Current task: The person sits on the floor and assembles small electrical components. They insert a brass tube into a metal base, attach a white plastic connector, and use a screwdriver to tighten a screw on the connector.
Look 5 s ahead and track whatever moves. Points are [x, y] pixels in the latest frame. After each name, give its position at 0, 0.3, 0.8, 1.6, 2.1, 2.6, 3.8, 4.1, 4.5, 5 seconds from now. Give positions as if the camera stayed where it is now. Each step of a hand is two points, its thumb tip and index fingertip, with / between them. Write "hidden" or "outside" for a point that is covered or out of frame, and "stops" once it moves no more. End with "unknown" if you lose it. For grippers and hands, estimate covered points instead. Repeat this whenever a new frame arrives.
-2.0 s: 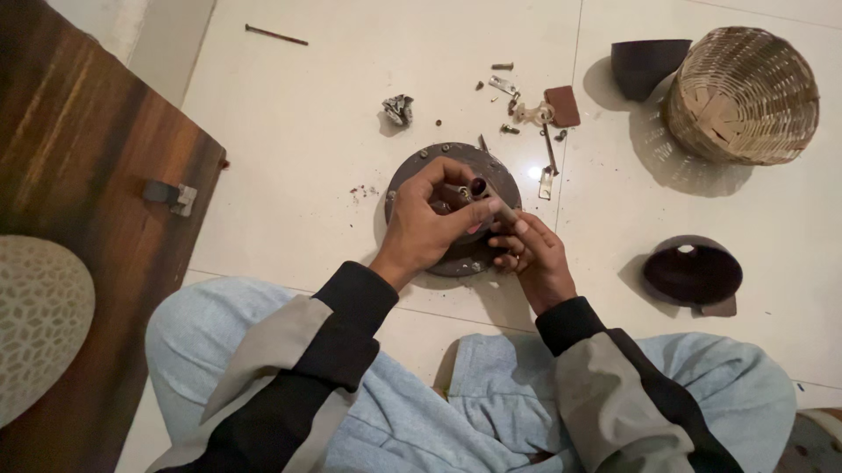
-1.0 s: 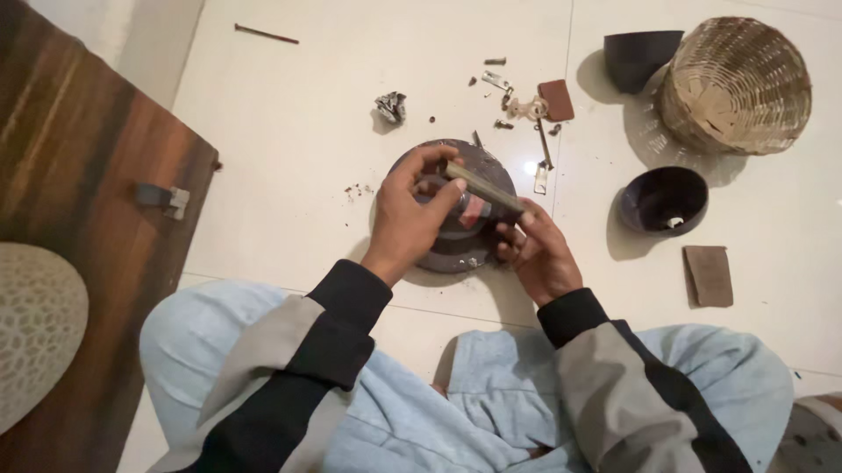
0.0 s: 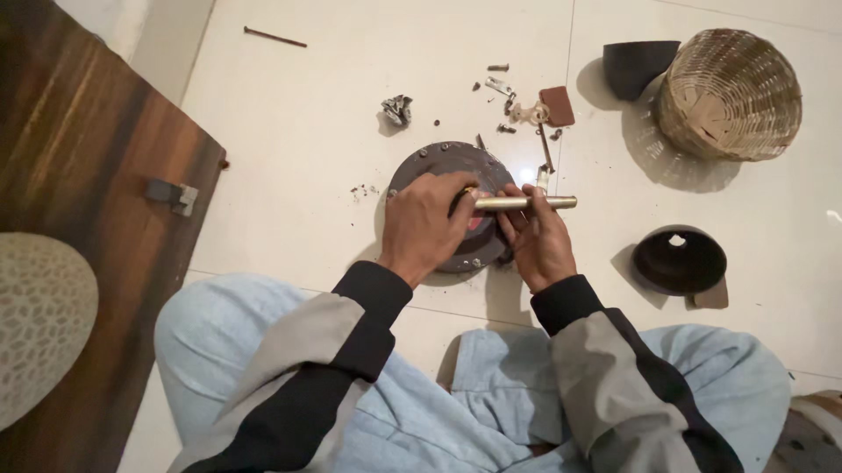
brass tube: [524, 202] [520, 203] [519, 202] [523, 192] [537, 171] [535, 166] [535, 171] [535, 176] [541, 169] [516, 151]
left hand: [473, 194]/[471, 183] [466, 187]/[475, 180] [454, 178]/[462, 174] [459, 176]/[463, 173] [461, 176]/[466, 173] [460, 174]/[464, 170] [462, 173]/[474, 163] [461, 178]/[462, 173] [467, 182]/[459, 152] [458, 188]/[441, 144]
right hand: [541, 189]/[523, 187] [539, 191]/[522, 188] [533, 192]/[521, 187] [536, 182]/[512, 186] [541, 167]/[539, 160] [531, 163]/[538, 157] [538, 169]/[541, 162] [539, 176]/[540, 173] [542, 170]/[562, 155] [500, 164]/[542, 109]

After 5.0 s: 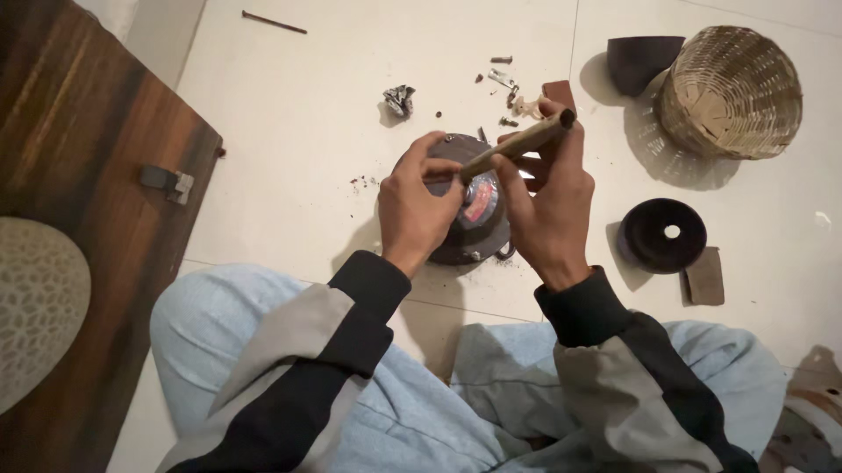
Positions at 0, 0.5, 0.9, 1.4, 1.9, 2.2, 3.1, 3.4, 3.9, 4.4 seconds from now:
brass tube: [517, 145] [509, 136] [545, 163] [513, 161] [566, 159] stops
left hand: [457, 182]/[440, 136] [463, 188]/[469, 159] [459, 182]/[467, 164] [460, 188]/[467, 166] [463, 189]/[472, 167] [466, 182]/[475, 168] [469, 188]/[469, 174] stops
right hand: [500, 158]/[544, 103] [490, 158]/[525, 100] [530, 165]/[536, 149] [510, 172]/[514, 143] [474, 171]/[477, 165] [480, 178]/[481, 171] [490, 181]/[495, 175] [497, 183]/[500, 173] [485, 180]/[489, 172] [491, 184]/[490, 179]

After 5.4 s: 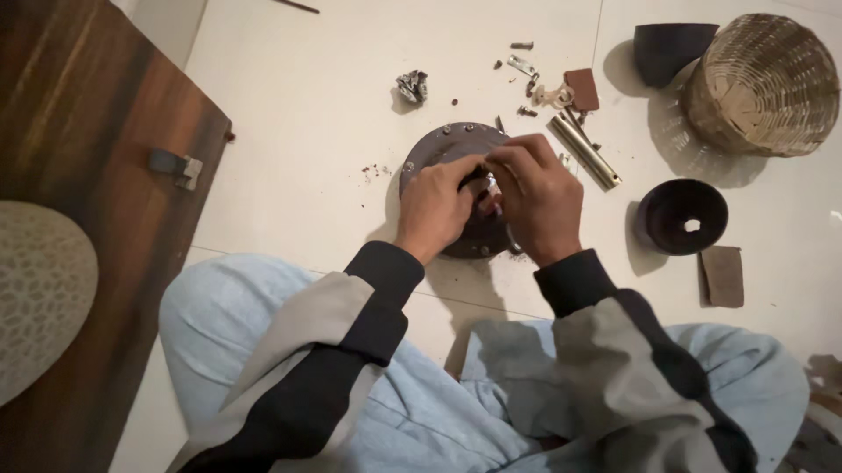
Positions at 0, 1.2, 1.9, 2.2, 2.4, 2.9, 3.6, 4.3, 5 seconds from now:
left hand: [476, 179]/[486, 159] [479, 163]/[484, 159] [482, 159]/[489, 156] [485, 171]/[489, 155] [480, 176]/[489, 157] [466, 169]/[472, 132] [469, 171]/[480, 145] [475, 169]/[484, 158] [469, 172]/[480, 157]
right hand: [493, 163]/[496, 159] [477, 173]/[487, 166] [489, 168]/[500, 165] [495, 162]/[501, 165] [496, 169]/[495, 167] [488, 167]/[483, 162] [495, 164]/[491, 165] [500, 173]/[496, 170] [490, 173]/[496, 167]

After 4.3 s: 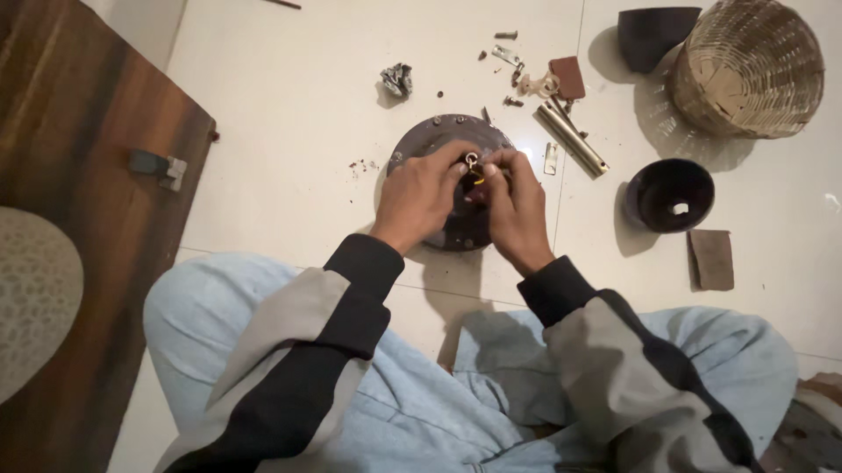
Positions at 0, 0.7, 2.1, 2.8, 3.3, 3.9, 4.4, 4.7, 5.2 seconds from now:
right hand: [490, 165]/[486, 163] [479, 166]/[485, 159] [485, 175]/[488, 170] [489, 177]/[493, 176] [487, 162]/[493, 167] [493, 165]/[498, 166] [505, 175]/[502, 162] [503, 175]/[511, 168] [513, 175]/[513, 165]

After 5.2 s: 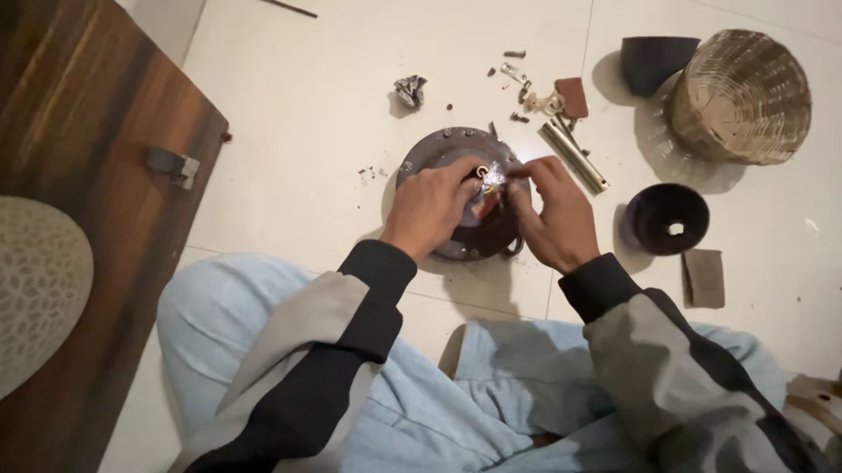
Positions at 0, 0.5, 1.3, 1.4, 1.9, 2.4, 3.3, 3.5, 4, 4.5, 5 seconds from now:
round dark metal fan motor housing: [462, 193] [462, 193] [462, 193] [462, 193] [462, 193] [462, 198] [464, 204] [465, 203] [470, 209] [471, 212] [467, 205]
short dark bolt with nut: [518, 117] [518, 117] [518, 117] [518, 117] [518, 117] [518, 117] [518, 117] [518, 117] [518, 117] [524, 115] [500, 159]
left hand: [476, 183]/[480, 169] [490, 192]/[482, 170] [497, 197]/[483, 169] [496, 196]/[483, 169] [492, 184]/[481, 178] [483, 192]/[474, 151] [471, 198]/[480, 178] [472, 200]/[477, 179] [488, 206]/[485, 188] [492, 210]/[486, 195] [506, 179]/[500, 148]
right hand: [514, 187]/[515, 178] [482, 185]/[492, 171] [502, 194]/[503, 187] [500, 201]/[499, 192] [507, 205]/[502, 196] [483, 192]/[477, 170] [480, 192]/[487, 179] [481, 195]/[490, 182] [534, 135]/[537, 128] [517, 116]/[518, 103] [518, 162]/[503, 151]

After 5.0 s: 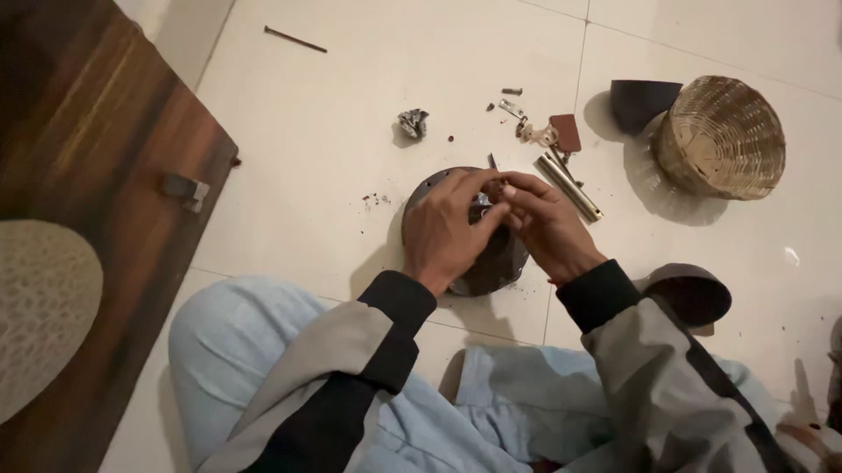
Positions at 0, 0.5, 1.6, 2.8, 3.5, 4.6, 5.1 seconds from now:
left hand: [504, 206]/[497, 177] [505, 201]/[505, 186] [508, 207]/[502, 193] [503, 203]/[492, 197] stops
right hand: [514, 190]/[500, 179] [526, 197]/[509, 187] [524, 199]/[515, 192] [529, 197]/[508, 199] [514, 203]/[506, 193] [518, 197]/[506, 198] [528, 198]/[506, 201]

